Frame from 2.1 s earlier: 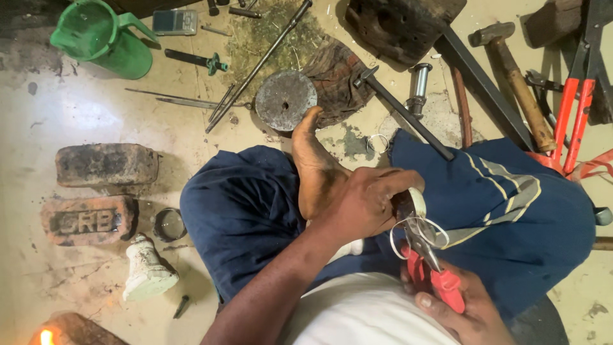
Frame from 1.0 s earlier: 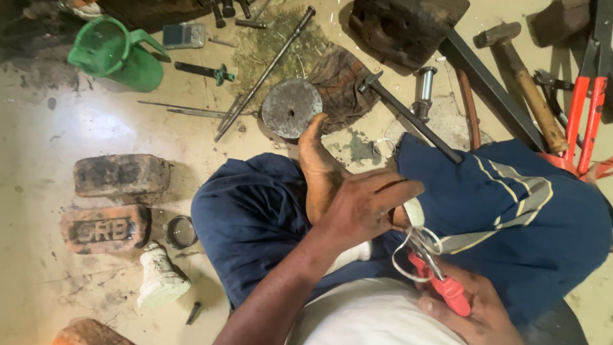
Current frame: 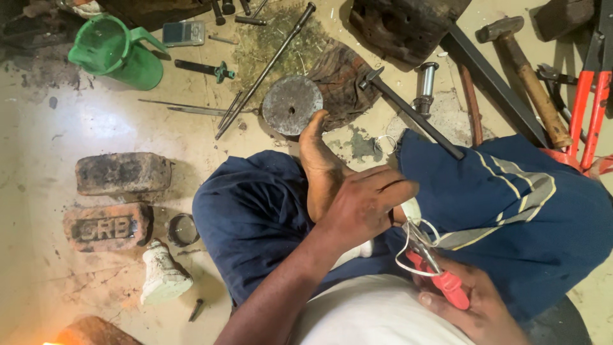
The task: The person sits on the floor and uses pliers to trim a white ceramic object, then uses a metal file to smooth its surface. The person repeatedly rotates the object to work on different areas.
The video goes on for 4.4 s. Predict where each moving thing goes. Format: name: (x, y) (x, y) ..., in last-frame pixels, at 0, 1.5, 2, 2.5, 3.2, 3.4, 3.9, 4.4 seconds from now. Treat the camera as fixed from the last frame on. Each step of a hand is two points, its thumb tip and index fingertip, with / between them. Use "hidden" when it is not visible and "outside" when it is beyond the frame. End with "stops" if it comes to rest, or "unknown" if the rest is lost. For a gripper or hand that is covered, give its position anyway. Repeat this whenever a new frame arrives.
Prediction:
red-handled snips: (433, 269) (428, 269) (452, 275) (511, 239) stops
white domed lid: (411, 210) (412, 212) (402, 202) (394, 226) (411, 238) (397, 231) (396, 230) (390, 233)
thin curled trimming strip: (417, 246) (414, 246) (387, 159) (362, 80) stops
left hand: (402, 215)/(412, 191) (400, 204)/(411, 192) (379, 197)/(397, 173) (379, 224)/(400, 199) (390, 249)/(394, 208) (396, 240)/(394, 222) (386, 236)/(386, 235) (380, 235)/(390, 228)
right hand: (420, 299)/(412, 263) (424, 303)/(417, 277) (452, 311)/(441, 262) (483, 275)/(512, 231) (429, 251)/(422, 237) (416, 244)/(409, 233) (410, 243)/(408, 223) (389, 263)/(392, 205)

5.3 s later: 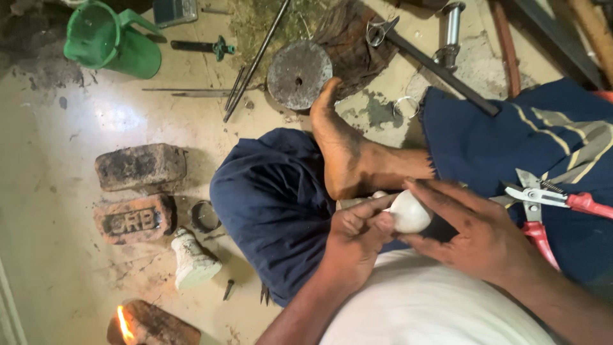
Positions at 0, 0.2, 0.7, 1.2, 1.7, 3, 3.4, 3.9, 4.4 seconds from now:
white domed lid: (410, 212) (415, 210) (435, 201) (406, 209) (418, 222) (417, 258) (403, 261) (398, 256) (401, 251)
white rimmed cup: (362, 202) (362, 202) (334, 224) (305, 232) (334, 273) (351, 302) (344, 309) (379, 314) (387, 307)
left hand: (390, 212)/(402, 198) (313, 212)/(323, 196) (364, 250)/(339, 187) (328, 246)/(315, 200) (385, 279)/(367, 190) (406, 315)/(399, 220) (394, 325)/(390, 224) (389, 302)/(386, 214) (393, 304)/(390, 214)
right hand: (406, 241)/(412, 178) (408, 238)/(416, 180) (449, 209)/(432, 180) (416, 219)/(402, 189) (429, 250)/(416, 200) (431, 305)/(434, 197) (441, 307)/(432, 201) (440, 285)/(429, 224) (435, 279)/(426, 229)

